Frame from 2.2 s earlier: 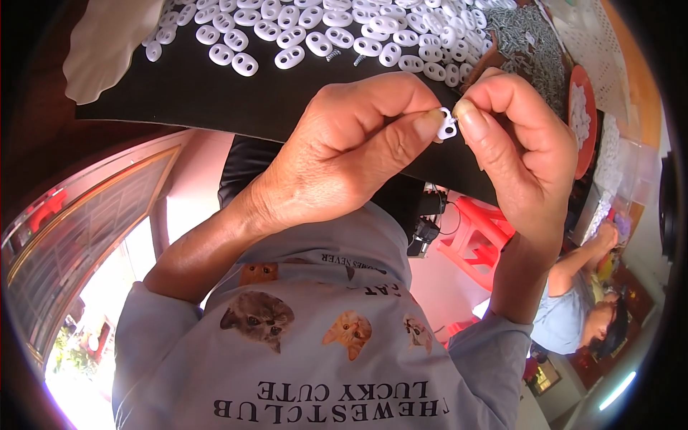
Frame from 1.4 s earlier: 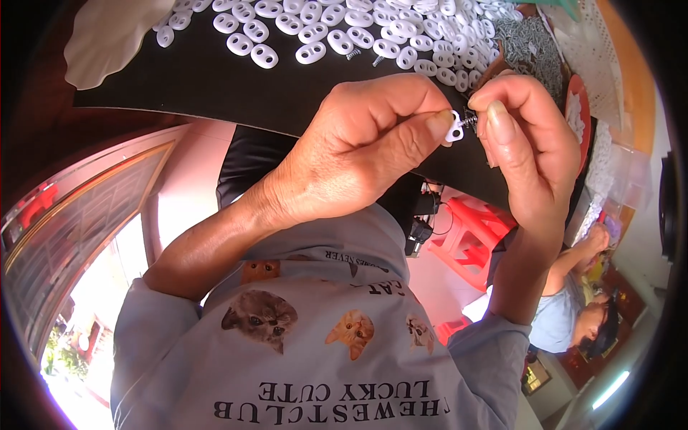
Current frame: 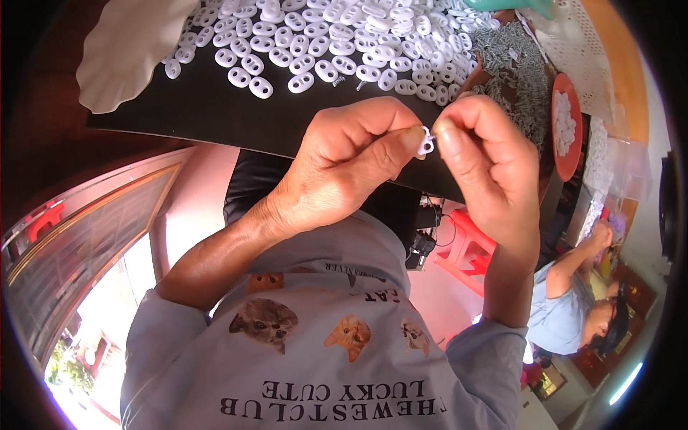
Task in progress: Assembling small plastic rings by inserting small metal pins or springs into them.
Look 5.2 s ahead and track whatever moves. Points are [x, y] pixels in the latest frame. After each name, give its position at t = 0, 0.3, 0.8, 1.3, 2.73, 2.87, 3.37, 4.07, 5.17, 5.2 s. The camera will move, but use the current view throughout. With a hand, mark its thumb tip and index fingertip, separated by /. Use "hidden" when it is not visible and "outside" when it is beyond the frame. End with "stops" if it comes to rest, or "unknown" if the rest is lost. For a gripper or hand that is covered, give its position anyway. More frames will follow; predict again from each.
small metal coil spring: [433, 137] [438, 145] [451, 141] [442, 126] [440, 129] [438, 129] [435, 129] [434, 133] hidden hidden
white oval two-hole plastic shell: hidden hidden hidden [424, 49] [411, 54] [408, 51] [460, 119] [444, 127] [434, 126] [434, 126]
right hand: [438, 127]/[447, 131] [441, 133]/[449, 136] [446, 50]/[448, 45] [434, 56]/[440, 50] [421, 58]/[426, 46] [420, 56]/[427, 45] [461, 108]/[463, 117] [446, 116]/[452, 126] [435, 114]/[442, 129] [435, 114]/[441, 129]

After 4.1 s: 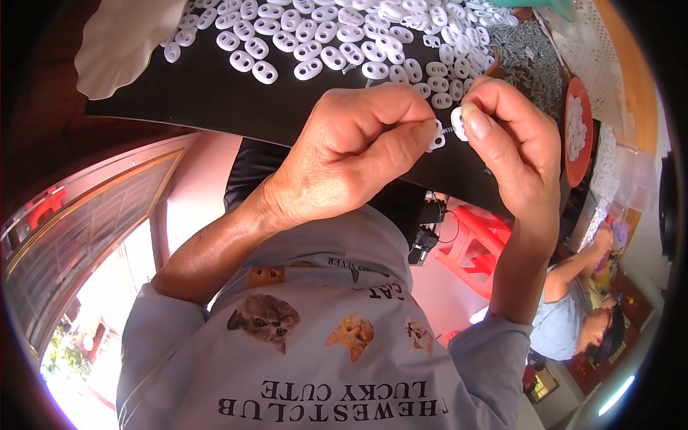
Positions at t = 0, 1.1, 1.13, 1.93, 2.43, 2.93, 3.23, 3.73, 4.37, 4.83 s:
small white plastic two-hole insert: [437, 135] [436, 129] [435, 130] [435, 127] [435, 124] [435, 120] [435, 125] [436, 144] [436, 149] [435, 153]
white oval two-hole plastic shell: [460, 124] [449, 122] [449, 123] [446, 120] [444, 124] [446, 111] [445, 118] [443, 135] [443, 138] [443, 145]
right hand: [463, 112]/[467, 124] [452, 110]/[457, 126] [451, 109]/[456, 126] [451, 104]/[457, 125] [449, 110]/[458, 127] [426, 128]/[446, 96] [425, 136]/[441, 96] [431, 149]/[439, 108] [390, 152]/[443, 134] [390, 160]/[440, 131]

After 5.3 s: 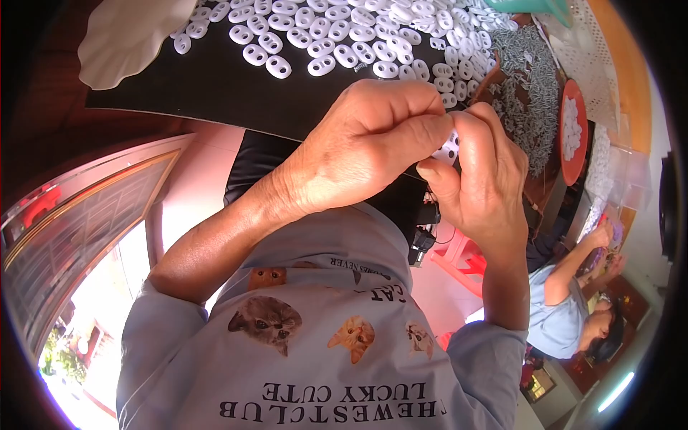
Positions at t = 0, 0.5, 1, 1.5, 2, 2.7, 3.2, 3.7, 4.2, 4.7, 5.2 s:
white oval two-hole plastic shell: [453, 142] [451, 150] [445, 146] [442, 147] [445, 142] [445, 140] [449, 142] [455, 150] [472, 158] [519, 143] [510, 131]
left hand: [443, 124]/[431, 149] [441, 134]/[427, 157] [424, 134]/[424, 145] [426, 128]/[417, 149] [429, 127]/[423, 147] [433, 122]/[423, 147] [433, 129]/[428, 148] [447, 141]/[422, 157] [473, 147]/[448, 162] [525, 139]/[507, 141] [505, 128]/[489, 125]
right hand: [402, 158]/[448, 129] [402, 159]/[447, 140] [397, 153]/[441, 142] [407, 161]/[431, 127] [397, 162]/[444, 136] [400, 166]/[450, 134] [410, 159]/[449, 137] [421, 161]/[459, 142] [477, 158]/[479, 155] [519, 147]/[518, 136] [510, 138]/[511, 127]

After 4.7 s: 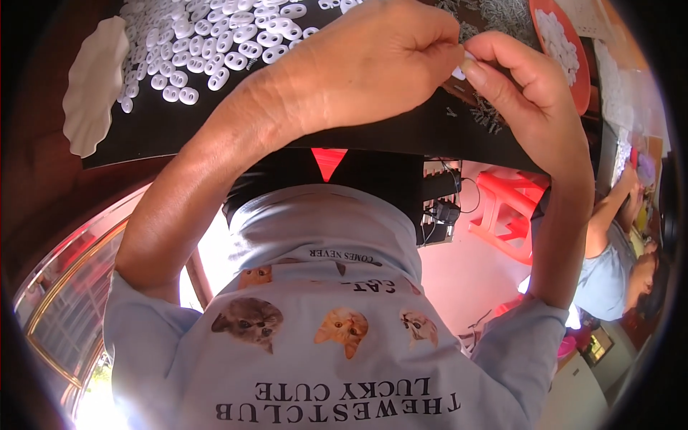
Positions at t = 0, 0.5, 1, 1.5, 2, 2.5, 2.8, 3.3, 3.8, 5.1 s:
white oval two-hole plastic shell: [462, 67] [460, 59] [464, 71] hidden hidden hidden hidden hidden hidden [469, 44]
left hand: [461, 58]/[443, 69] [445, 57]/[427, 62] [434, 67]/[440, 60] [435, 70]/[444, 62] [430, 74]/[438, 68] [423, 74]/[438, 63] [424, 76]/[437, 67] [431, 79]/[437, 70] [425, 84]/[431, 74] [446, 29]/[449, 42]
right hand: [468, 72]/[466, 61] [467, 69]/[463, 56] [466, 81]/[473, 73] [474, 81]/[485, 78] [478, 83]/[478, 76] [474, 88]/[467, 71] [470, 90]/[466, 72] [470, 95]/[464, 69] [471, 97]/[461, 70] [466, 73]/[475, 20]

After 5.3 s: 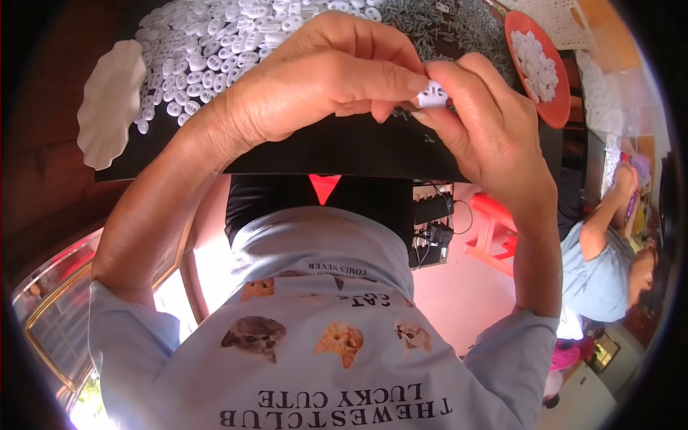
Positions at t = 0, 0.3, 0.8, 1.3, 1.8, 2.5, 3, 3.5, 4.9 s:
white oval two-hole plastic shell: [433, 91] [439, 99] [517, 40] [338, 30] hidden hidden hidden hidden hidden
small white plastic two-hole insert: [320, 45] [320, 45] [320, 45] [320, 45] [320, 45] [320, 44] [321, 42] [345, 76] [356, 150]
left hand: [422, 83]/[422, 91] [413, 91]/[412, 104] [356, 146]/[349, 143] [348, 141]/[344, 144] [342, 153]/[339, 154] [346, 152]/[337, 152] [346, 147]/[341, 147] [344, 151]/[338, 136] [347, 154]/[343, 160]
right hand: [424, 110]/[430, 68] [439, 105]/[449, 90] [519, 52]/[520, 36] [350, 42]/[346, 28] [510, 64]/[510, 56] [333, 43]/[339, 39] [331, 46]/[343, 41] [356, 79]/[364, 76] [391, 125]/[400, 124]

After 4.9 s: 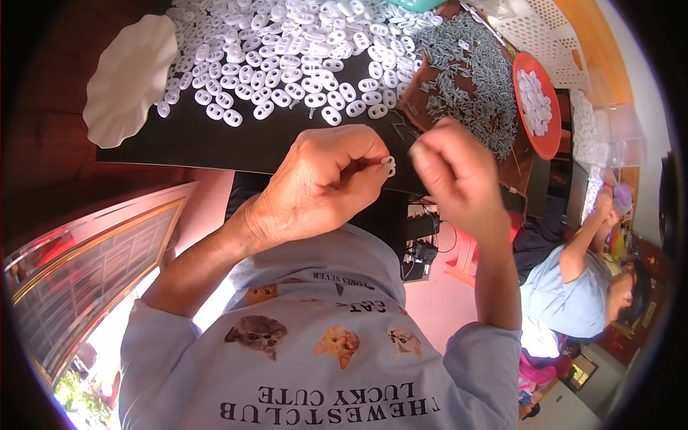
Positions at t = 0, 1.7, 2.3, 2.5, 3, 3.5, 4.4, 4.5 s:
small white plastic two-hole insert: [388, 167] [392, 161] [382, 144] [380, 143] [378, 150] [379, 150] [382, 140] [382, 139]
small metal coil spring: hidden [456, 84] [417, 116] [396, 128] [394, 132] stops
left hand: [379, 169]/[375, 174] [384, 161]/[377, 162] [372, 144]/[388, 145] [369, 141]/[392, 139] [370, 148]/[391, 143] [370, 146]/[389, 146] [372, 138]/[386, 144] [374, 135]/[383, 145]
right hand: [419, 148]/[426, 148] [461, 76]/[465, 73] [429, 122]/[432, 117] [404, 135]/[410, 130] [406, 138]/[406, 128] [402, 144]/[403, 134] [402, 131]/[403, 132] [402, 132]/[405, 133]

